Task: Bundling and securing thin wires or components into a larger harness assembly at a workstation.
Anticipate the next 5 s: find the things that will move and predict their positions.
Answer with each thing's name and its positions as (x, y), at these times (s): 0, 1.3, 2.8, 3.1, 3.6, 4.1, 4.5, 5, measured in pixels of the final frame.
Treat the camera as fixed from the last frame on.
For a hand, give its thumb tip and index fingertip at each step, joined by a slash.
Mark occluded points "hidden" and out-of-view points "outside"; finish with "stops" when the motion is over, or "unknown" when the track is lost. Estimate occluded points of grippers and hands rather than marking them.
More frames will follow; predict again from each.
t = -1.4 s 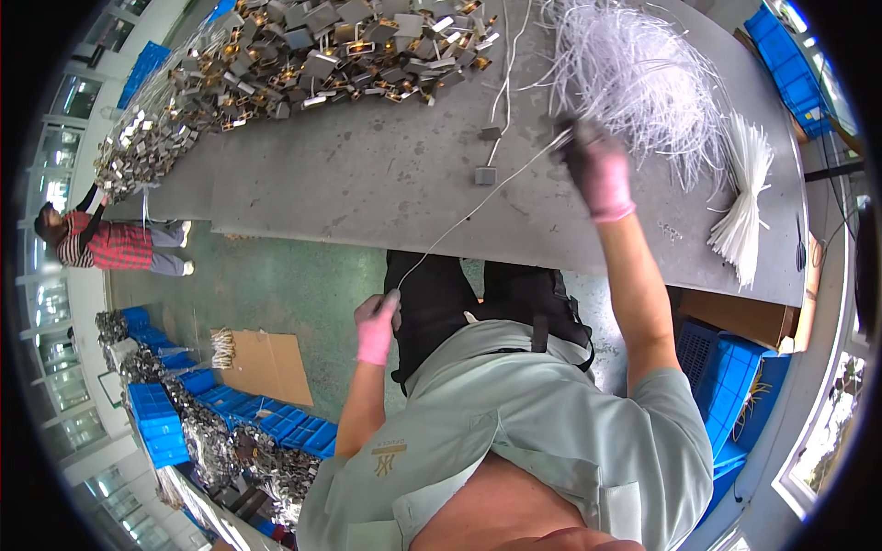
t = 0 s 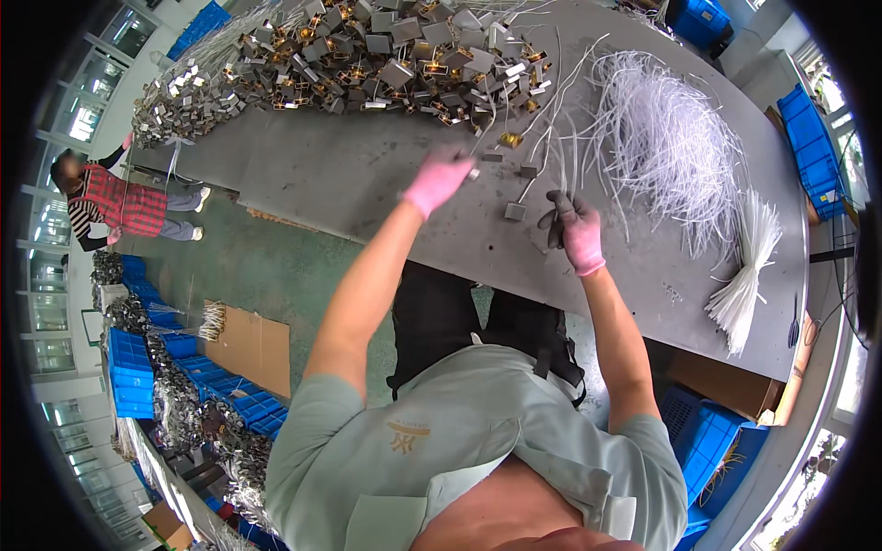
metal component with white wire: (470, 171) (372, 374) (467, 240) (533, 205) (555, 188) stops
metal component with white wire: (510, 139) (510, 139) (510, 139) (510, 139) (510, 139) (520, 124) (484, 208) (377, 364)
translucent white sleeve tube: (573, 165) (560, 141) (494, 158) (551, 152) hidden hidden hidden hidden
translucent white sleeve tube: hidden hidden hidden hidden hidden (599, 193) (548, 155) (509, 111)
left hand: (469, 160)/(464, 168) (380, 372)/(368, 383) (461, 201)/(472, 215) (534, 175)/(534, 177) (494, 126)/(463, 111) (528, 128)/(527, 110) (478, 172)/(485, 183) (376, 350)/(374, 366)
right hand: (560, 195)/(549, 198) (542, 162)/(528, 152) (491, 214)/(485, 221) (533, 182)/(530, 200) (625, 195)/(632, 189) (613, 202)/(613, 200) (547, 184)/(541, 173) (489, 142)/(476, 134)

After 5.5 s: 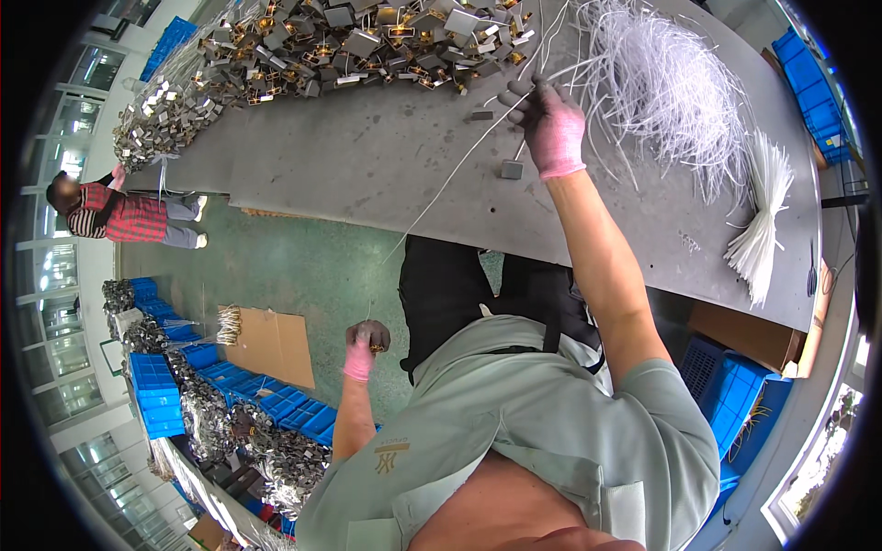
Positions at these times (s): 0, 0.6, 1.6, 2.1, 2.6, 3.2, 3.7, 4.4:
metal component with white wire: (376, 342) (400, 276) (537, 199) stops
metal component with white wire: hidden hidden (454, 95) (405, 317) (377, 342) (373, 341) (378, 338) (397, 328)
translucent white sleeve tube: (565, 73) (522, 95) hidden hidden hidden hidden hidden hidden
translucent white sleeve tube: hidden hidden (622, 134) (486, 71) (569, 58) (601, 70) (614, 86) (623, 78)
left hand: (361, 326)/(368, 342) (407, 260)/(402, 285) (464, 99)/(459, 98) (415, 315)/(412, 316) (377, 330)/(384, 345) (364, 327)/(375, 339) (371, 324)/(380, 335) (398, 312)/(400, 327)
right hand: (543, 82)/(529, 75) (473, 160)/(473, 163) (626, 142)/(623, 142) (456, 116)/(442, 116) (528, 77)/(514, 73) (577, 79)/(564, 73) (609, 87)/(595, 75) (610, 89)/(591, 87)

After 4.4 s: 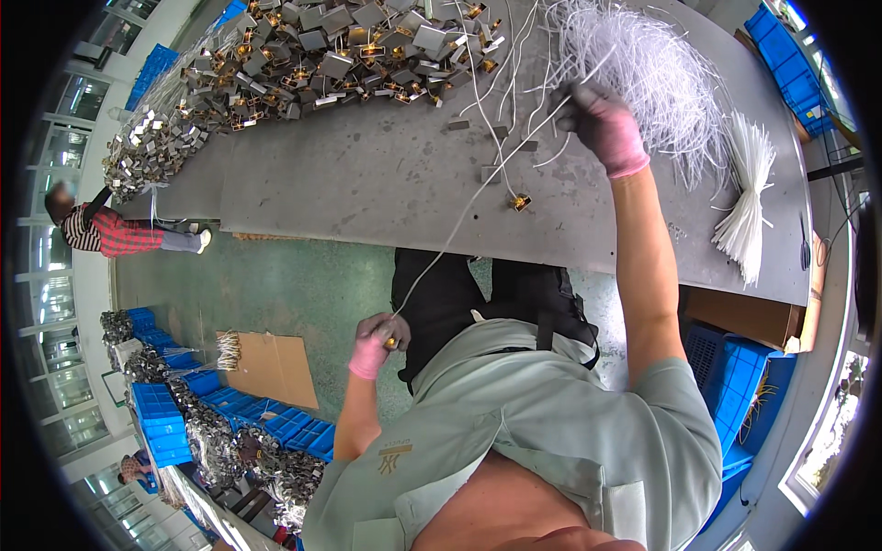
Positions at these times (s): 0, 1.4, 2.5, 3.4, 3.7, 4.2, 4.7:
metal component with white wire: (391, 340) (535, 180) stops
metal component with white wire: hidden hidden (373, 61) (386, 356) (375, 360) (383, 335) (410, 249)
translucent white sleeve tube: hidden hidden (607, 158) (443, 91) (493, 62) (467, 82) (493, 98)
left hand: (391, 323)/(395, 339) (518, 102)/(506, 81) (353, 47)/(365, 48) (378, 340)/(385, 349) (366, 343)/(371, 352) (370, 317)/(382, 331) (385, 224)/(414, 237)
right hand: (578, 86)/(559, 86) (544, 121)/(556, 120) (588, 177)/(584, 181) (400, 121)/(387, 120) (454, 85)/(442, 81) (449, 130)/(439, 130) (425, 193)/(429, 200)

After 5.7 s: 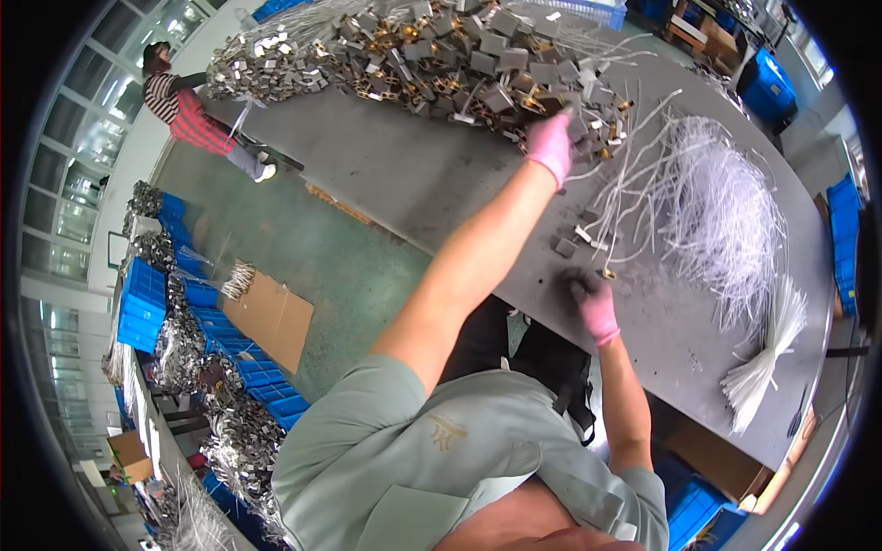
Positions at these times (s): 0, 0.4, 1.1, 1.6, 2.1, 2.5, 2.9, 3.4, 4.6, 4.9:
metal component with white wire: (562, 117) (492, 253) (384, 352) (391, 349) (411, 334) (547, 259) (591, 255) stops
metal component with white wire: hidden hidden hidden hidden hidden hidden (558, 140) (486, 262) (392, 345) (434, 334)
translucent white sleeve tube: hidden (607, 190) (631, 181) (649, 199) (629, 185) (581, 192) hidden hidden hidden hidden
translucent white sleeve tube: hidden hidden hidden hidden hidden hidden hidden (648, 261) (644, 199) (685, 217)
left hand: (568, 107)/(572, 108) (493, 242)/(499, 241) (390, 342)/(387, 352) (398, 340)/(394, 348) (420, 321)/(414, 332) (524, 213)/(518, 206) (552, 109)/(563, 112) (492, 254)/(493, 246) (402, 339)/(398, 343) (445, 327)/(440, 330)
right hand: (572, 284)/(567, 276) (564, 210)/(554, 203) (592, 180)/(583, 169) (618, 189)/(607, 185) (590, 207)/(577, 200) (574, 226)/(574, 223) (676, 262)/(690, 270) (632, 269)/(621, 264) (629, 197)/(617, 189) (689, 224)/(673, 211)

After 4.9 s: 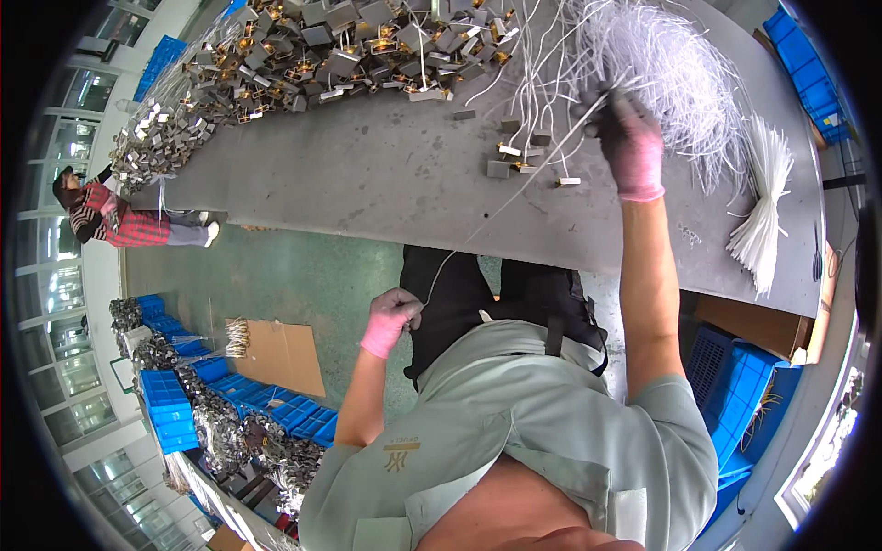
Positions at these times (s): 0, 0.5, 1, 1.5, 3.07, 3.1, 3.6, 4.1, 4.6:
metal component with white wire: (411, 314) (409, 314) (425, 283) (468, 173) (509, 152) stops
metal component with white wire: hidden hidden hidden hidden (397, 332) (402, 322) (451, 149) (458, 144) (458, 144)
metal component with white wire: hidden hidden hidden hidden hidden hidden hidden (392, 77) (371, 196)
translucent white sleeve tube: (613, 87) (655, 85) (616, 73) (509, 78) hidden hidden hidden hidden hidden
translucent white sleeve tube: hidden hidden hidden hidden hidden hidden hidden (600, 73) (409, 48)
left hand: (417, 303)/(414, 308) (416, 305)/(413, 308) (424, 255)/(431, 260) (444, 153)/(445, 145) (396, 315)/(398, 319) (399, 306)/(402, 311) (459, 146)/(449, 136) (379, 68)/(382, 60) (359, 179)/(377, 185)
right hand: (620, 92)/(597, 85) (652, 91)/(631, 82) (590, 99)/(569, 93) (497, 131)/(488, 140) (460, 137)/(456, 143) (450, 161)/(450, 167) (531, 116)/(535, 91) (597, 81)/(589, 84) (421, 118)/(411, 113)

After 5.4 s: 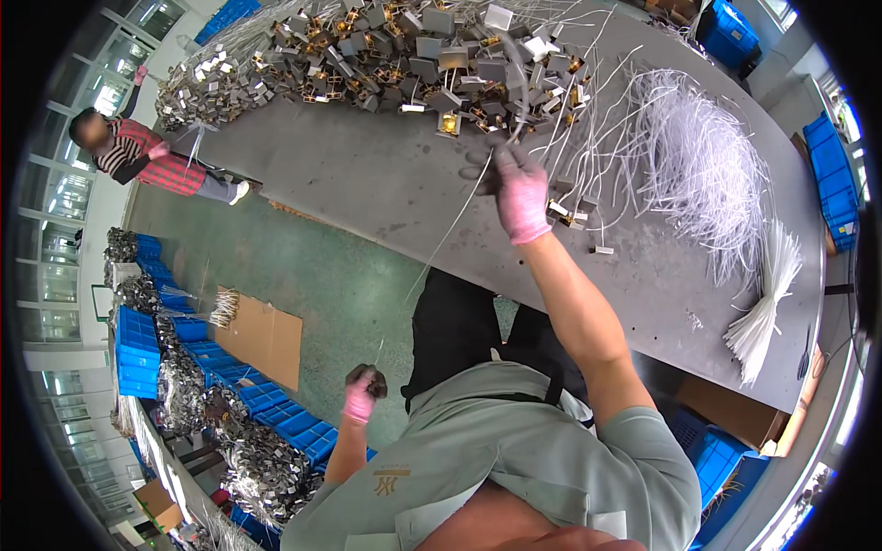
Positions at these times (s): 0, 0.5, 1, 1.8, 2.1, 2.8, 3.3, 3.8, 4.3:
metal component with white wire: (372, 382) (371, 369) (376, 365) (460, 276) (484, 244) (516, 244) (518, 194) stops
metal component with white wire: (449, 123) (449, 123) (449, 123) (449, 123) (449, 123) (449, 123) (470, 123) (423, 285) (373, 395)
translucent white sleeve tube: (521, 85) (572, 118) (595, 126) (617, 169) (648, 230) (557, 174) hidden hidden hidden
translucent white sleeve tube: hidden hidden hidden hidden hidden hidden hidden (675, 201) (691, 237)
left hand: (371, 369)/(376, 380) (369, 353)/(373, 365) (375, 347)/(379, 360) (455, 240)/(475, 256) (478, 209)/(500, 219) (511, 208)/(532, 220) (451, 108)/(460, 97) (421, 275)/(418, 279) (361, 381)/(379, 377)
right hand: (501, 145)/(486, 142) (556, 145)/(538, 143) (585, 149)/(570, 145) (519, 217)/(515, 227) (532, 224)/(530, 239) (525, 210)/(531, 232) (645, 193)/(651, 189) (673, 203)/(667, 210) (693, 243)/(684, 238)

